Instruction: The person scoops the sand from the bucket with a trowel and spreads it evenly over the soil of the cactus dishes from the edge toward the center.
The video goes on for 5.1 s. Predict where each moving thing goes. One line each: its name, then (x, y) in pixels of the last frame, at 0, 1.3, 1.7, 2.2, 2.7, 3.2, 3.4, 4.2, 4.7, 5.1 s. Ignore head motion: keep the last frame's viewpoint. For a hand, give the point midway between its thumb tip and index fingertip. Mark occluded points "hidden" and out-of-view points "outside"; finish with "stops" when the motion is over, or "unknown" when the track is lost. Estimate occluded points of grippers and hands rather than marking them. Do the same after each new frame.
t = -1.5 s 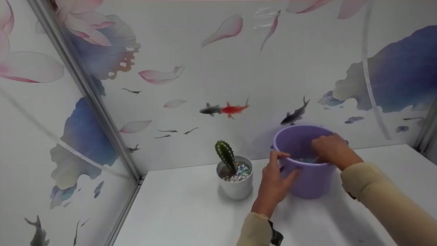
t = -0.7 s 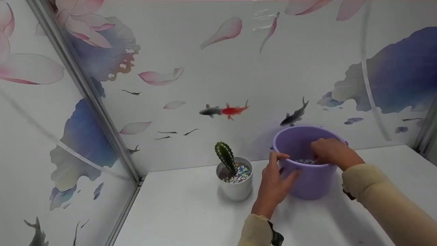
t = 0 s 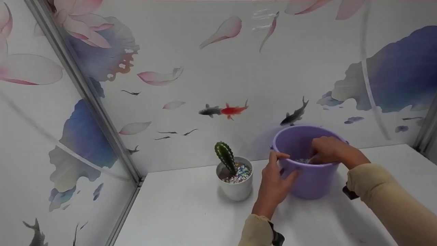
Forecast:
small light blue trowel: (307, 161) (308, 155) (311, 154) (314, 150) (315, 147) (316, 148) (315, 147) (307, 145) (297, 147) (291, 146)
left hand: (296, 163) (296, 163) (296, 163) (296, 162) (296, 163) (294, 166) (293, 168) (265, 183) (242, 182) (230, 175)
right hand: (312, 164) (316, 156) (320, 155) (325, 151) (327, 150) (327, 150) (327, 150) (317, 147) (308, 148) (301, 147)

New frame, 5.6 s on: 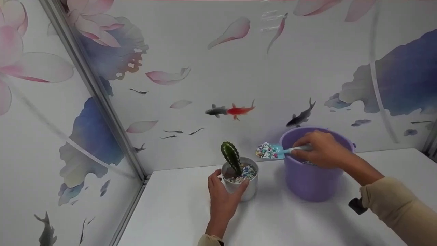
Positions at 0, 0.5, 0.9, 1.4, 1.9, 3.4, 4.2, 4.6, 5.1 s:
small light blue trowel: (283, 152) (277, 152) (272, 151) (269, 151) (269, 152) (270, 154) (268, 154) stops
right hand: (294, 153) (286, 153) (282, 152) (279, 151) (279, 151) (281, 152) (278, 153) stops

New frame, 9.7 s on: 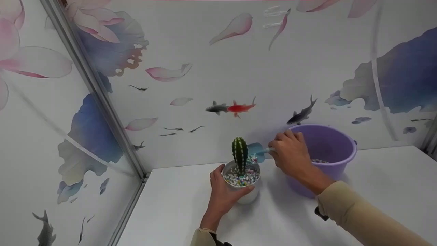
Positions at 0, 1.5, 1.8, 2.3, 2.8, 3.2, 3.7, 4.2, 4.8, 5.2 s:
small light blue trowel: (261, 152) (261, 148) (262, 149) (261, 149) (265, 148) (279, 142) (293, 142) (300, 141) (311, 145) (313, 146)
left hand: (240, 174) (236, 175) (237, 175) (236, 176) (235, 175) (230, 166) (240, 162) (263, 168) (299, 168) (306, 166)
right hand: (273, 150) (274, 147) (274, 147) (273, 147) (279, 147) (294, 143) (309, 146) (317, 144) (327, 143) (328, 140)

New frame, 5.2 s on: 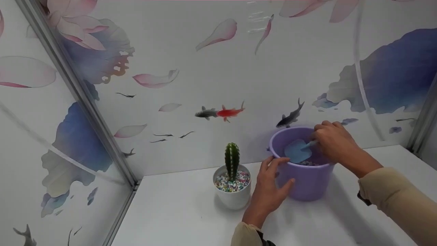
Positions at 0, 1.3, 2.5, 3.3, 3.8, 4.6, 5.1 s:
small light blue trowel: (302, 149) (307, 163) (305, 163) (302, 161) (302, 158) (307, 150) (305, 149)
right hand: (316, 143) (315, 161) (311, 165) (311, 160) (312, 158) (318, 151) (316, 151)

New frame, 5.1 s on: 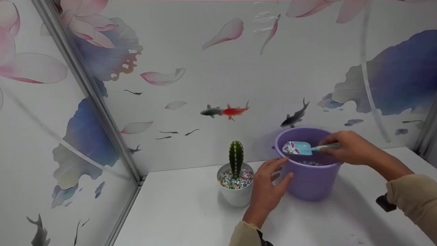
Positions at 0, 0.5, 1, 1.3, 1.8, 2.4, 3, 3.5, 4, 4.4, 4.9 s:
small light blue trowel: (309, 148) (308, 147) (298, 148) (292, 149) (281, 151) (277, 152) (271, 155) (267, 157) (266, 158) (264, 157) (261, 159)
left hand: (293, 167) (275, 175) (250, 175) (238, 174) (236, 176) (233, 176) (230, 178) (227, 178) (224, 177) (227, 175) (231, 176)
right hand: (320, 151) (317, 149) (309, 150) (304, 151) (293, 153) (288, 154) (283, 155) (279, 155) (277, 155) (274, 155) (272, 157)

